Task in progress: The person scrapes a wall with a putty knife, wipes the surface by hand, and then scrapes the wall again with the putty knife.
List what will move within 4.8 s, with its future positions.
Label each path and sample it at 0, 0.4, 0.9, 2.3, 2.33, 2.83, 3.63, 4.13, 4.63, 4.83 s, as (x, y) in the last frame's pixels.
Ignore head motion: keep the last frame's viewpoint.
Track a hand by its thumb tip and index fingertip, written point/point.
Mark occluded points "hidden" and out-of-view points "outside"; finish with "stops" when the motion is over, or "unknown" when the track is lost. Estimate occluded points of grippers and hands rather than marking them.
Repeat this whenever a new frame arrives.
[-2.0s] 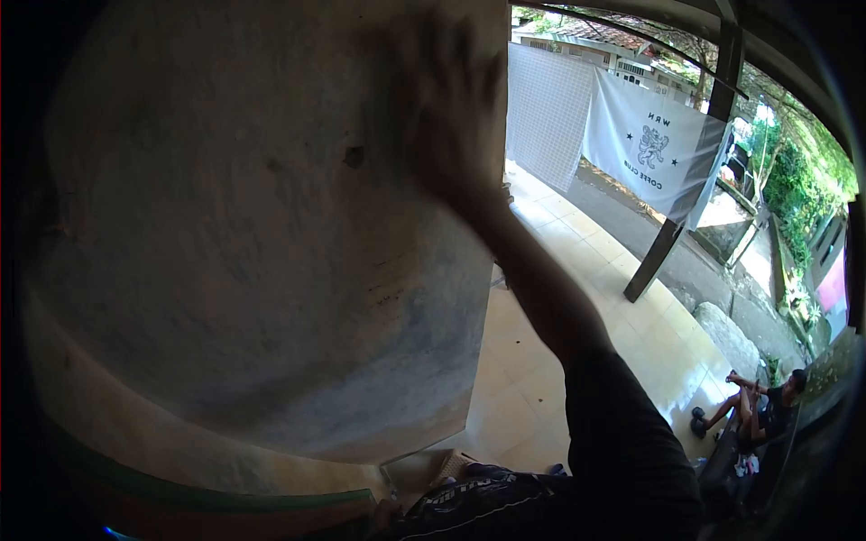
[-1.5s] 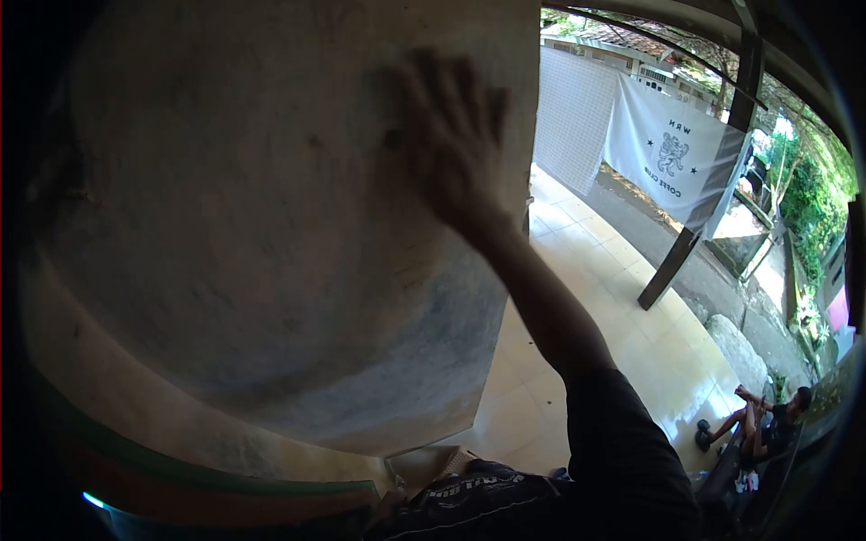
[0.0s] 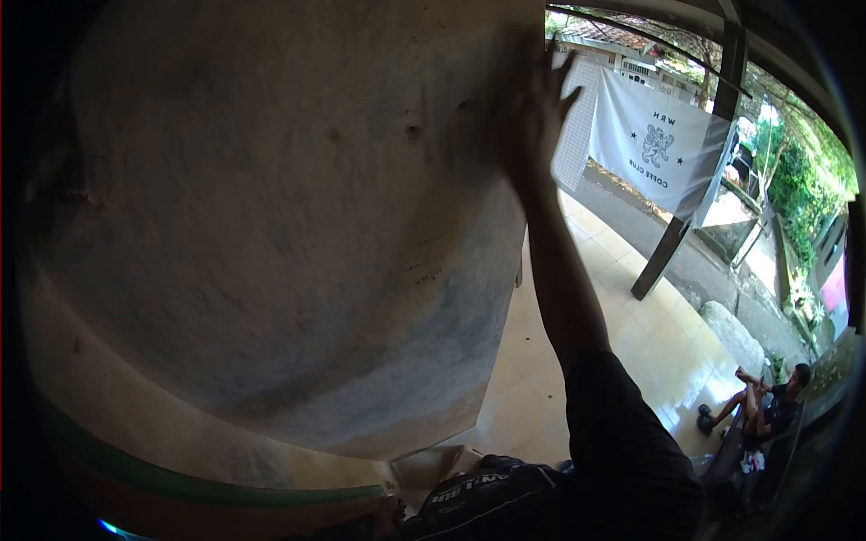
putty knife with black and orange handle: (395, 480) (399, 481) hidden (405, 492) (406, 492) (425, 470) (467, 416) (473, 403) (528, 389) (530, 366)
left hand: (403, 502)/(404, 508) (411, 519)/(411, 523) (417, 505)/(416, 507) (420, 509)/(417, 502) (419, 515)/(417, 508) (417, 521)/(411, 516) (460, 409)/(473, 423) (458, 398)/(478, 400) (459, 395)/(467, 387) (493, 388)/(498, 367)
right hand: (488, 85)/(516, 38) (481, 100)/(494, 53) (491, 50)/(536, 15) (487, 65)/(508, 11) (484, 74)/(503, 18) (489, 264)/(498, 233) (496, 400)/(477, 407) (479, 421)/(487, 398) (529, 419)/(526, 403) (544, 408)/(541, 371)

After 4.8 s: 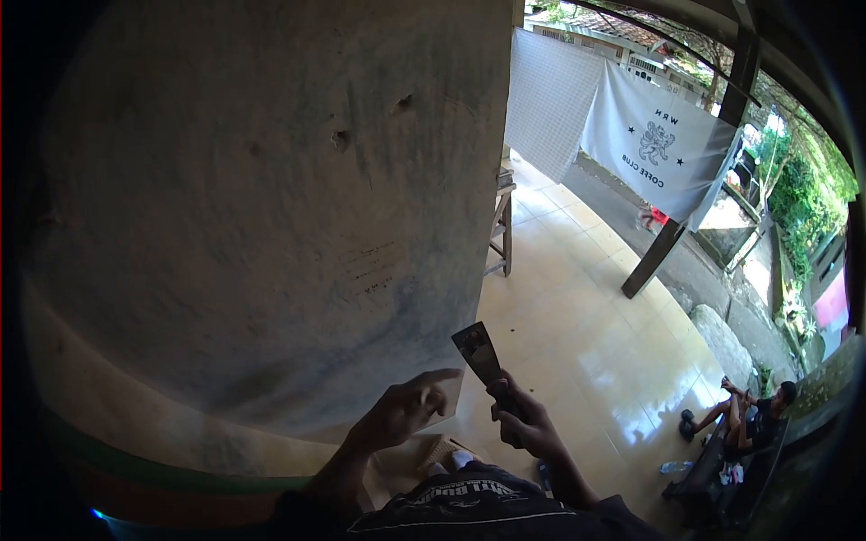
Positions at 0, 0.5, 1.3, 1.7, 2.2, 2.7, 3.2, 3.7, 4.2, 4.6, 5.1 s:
putty knife with black and orange handle: (490, 371) (482, 304) (468, 272) (472, 293) (460, 239) (455, 239) (451, 251) (447, 226) (440, 239) (456, 287) (458, 277)
left hand: (441, 395)/(451, 373) (527, 335)/(510, 322) (493, 267)/(473, 258) (479, 245)/(468, 237) (479, 243)/(460, 235) (480, 237)/(456, 228) (466, 245)/(457, 235) (465, 228)/(449, 215) (457, 237)/(442, 223) (461, 239)/(446, 229) (460, 232)/(447, 218)
right hand: (500, 416)/(502, 376) (510, 358)/(490, 365) (480, 317)/(487, 273) (471, 300)/(469, 265) (466, 306)/(474, 262) (463, 302)/(470, 260) (460, 304)/(472, 257) (453, 292)/(464, 243) (445, 298)/(456, 254) (452, 299)/(460, 255) (451, 288)/(463, 243)

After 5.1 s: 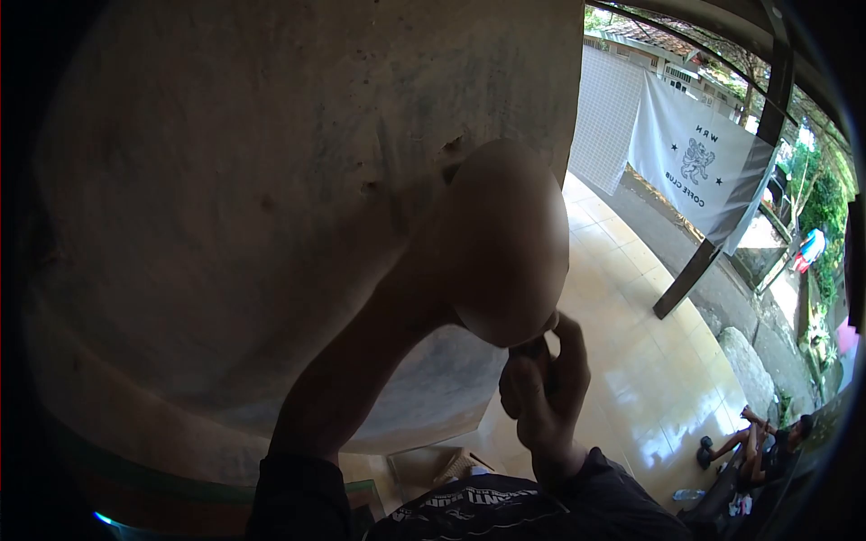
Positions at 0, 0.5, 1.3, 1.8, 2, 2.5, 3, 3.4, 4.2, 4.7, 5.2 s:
putty knife with black and orange handle: (525, 349) (510, 301) (510, 296) (507, 296) (524, 365) (530, 280) (528, 352) (514, 299) (524, 291) (508, 329) (436, 384)
left hand: (533, 299)/(518, 280) (528, 312)/(517, 292) (530, 307)/(520, 286) (529, 304)/(517, 285) (529, 317)/(519, 302) (557, 292)/(538, 270) (542, 304)/(528, 284) (540, 301)/(525, 281) (545, 298)/(531, 277) (524, 340)/(512, 323) (457, 397)/(452, 378)
right hand: (516, 360)/(531, 306) (511, 370)/(526, 317) (508, 369)/(527, 310) (512, 370)/(526, 310) (521, 374)/(529, 320) (542, 349)/(545, 304) (521, 357)/(530, 318) (519, 362)/(531, 315) (526, 349)/(538, 310) (504, 384)/(519, 347) (448, 454)/(464, 384)

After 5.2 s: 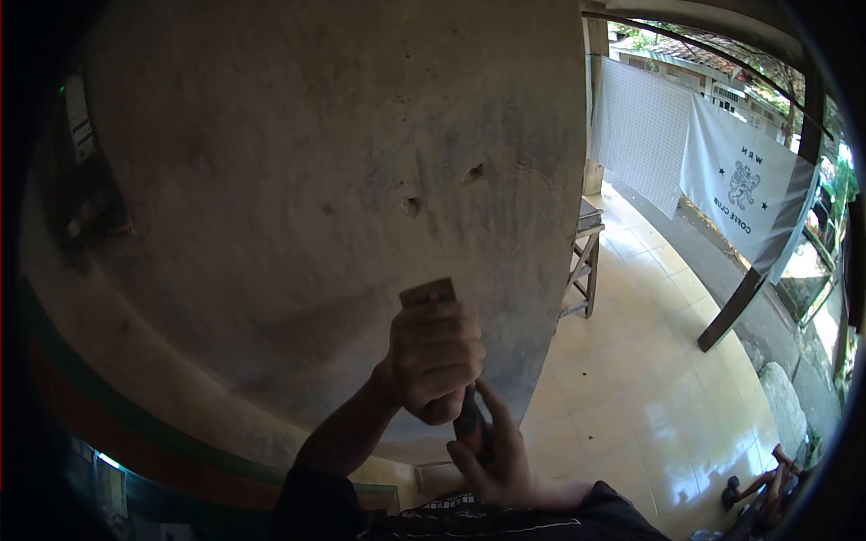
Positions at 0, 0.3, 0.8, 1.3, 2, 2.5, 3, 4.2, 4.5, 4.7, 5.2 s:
putty knife with black and orange handle: (453, 372) (435, 398) (446, 387) (360, 348) (331, 345) (321, 320) (318, 294) (301, 296) (297, 272) (303, 287) (304, 276)
left hand: (468, 383)/(466, 366) (445, 406)/(447, 393) (336, 434)/(371, 432) (368, 433)/(368, 396) (338, 425)/(330, 405) (273, 422)/(341, 433) (303, 378)/(329, 412) (293, 381)/(312, 412) (289, 354)/(310, 392) (292, 372)/(311, 407) (301, 355)/(318, 397)
right hand: (457, 441)/(481, 378) (448, 457)/(462, 402) (456, 448)/(460, 412) (381, 431)/(385, 387) (267, 362)/(324, 335) (257, 322)/(313, 315) (273, 299)/(303, 284) (251, 289)/(284, 271) (246, 272)/(286, 260) (261, 281)/(295, 270) (248, 255)/(294, 256)

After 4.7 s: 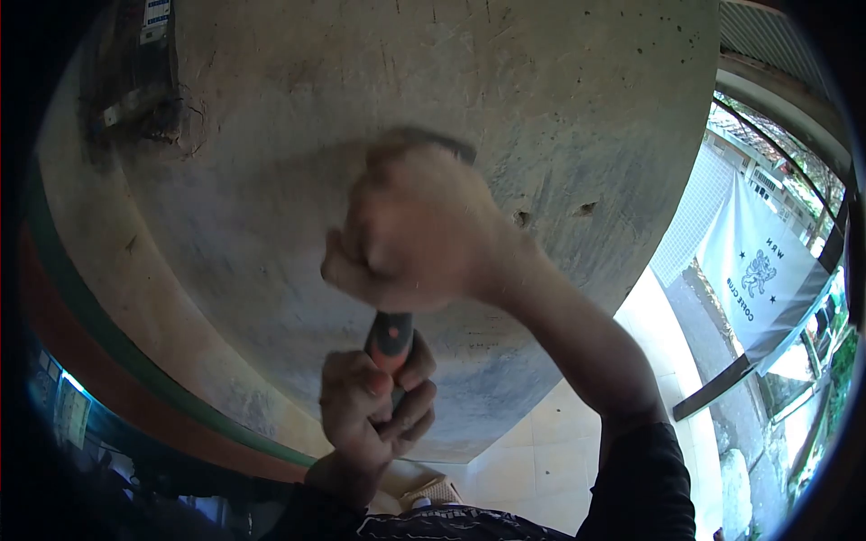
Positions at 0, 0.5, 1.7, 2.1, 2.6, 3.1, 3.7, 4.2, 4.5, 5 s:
putty knife with black and orange handle: (405, 270) (418, 261) (429, 277) (419, 272) (429, 286) (426, 271) (429, 288) (413, 231) (415, 228) (433, 290)
left hand: (375, 363)/(378, 402) (396, 347)/(386, 391) (413, 373)/(399, 402) (401, 369)/(409, 371) (412, 380)/(403, 400) (414, 369)/(411, 385) (410, 378)/(398, 410) (392, 352)/(385, 392) (381, 336)/(382, 380) (420, 378)/(426, 388)
right hand: (352, 249)/(389, 248) (351, 217)/(404, 235) (359, 262)/(398, 261) (362, 263)/(393, 259) (360, 235)/(419, 258) (355, 244)/(419, 255) (346, 243)/(404, 251) (339, 206)/(386, 214) (342, 215)/(383, 219) (369, 245)/(408, 246)

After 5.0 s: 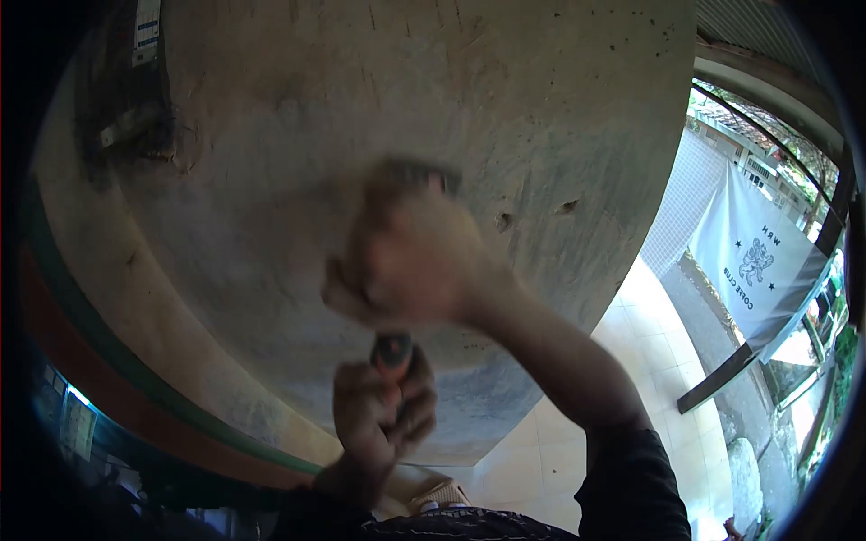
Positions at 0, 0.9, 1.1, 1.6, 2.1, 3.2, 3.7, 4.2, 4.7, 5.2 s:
putty knife with black and orange handle: (401, 291) (417, 199) (411, 267) (427, 184) (417, 262) (389, 257) (389, 288) (385, 260) (390, 293) (387, 260)
left hand: (390, 373)/(399, 383) (392, 299)/(386, 335) (400, 345)/(383, 387) (401, 279)/(412, 287) (398, 356)/(374, 385) (374, 346)/(359, 364) (387, 368)/(389, 371) (382, 345)/(382, 354) (383, 373)/(382, 374) (382, 348)/(386, 335)
right hand: (341, 251)/(379, 251) (343, 170)/(386, 175) (343, 214)/(391, 221) (352, 176)/(406, 184) (356, 227)/(398, 237) (299, 217)/(349, 218) (299, 253)/(356, 254) (323, 241)/(342, 242) (330, 268)/(349, 264) (336, 246)/(353, 243)

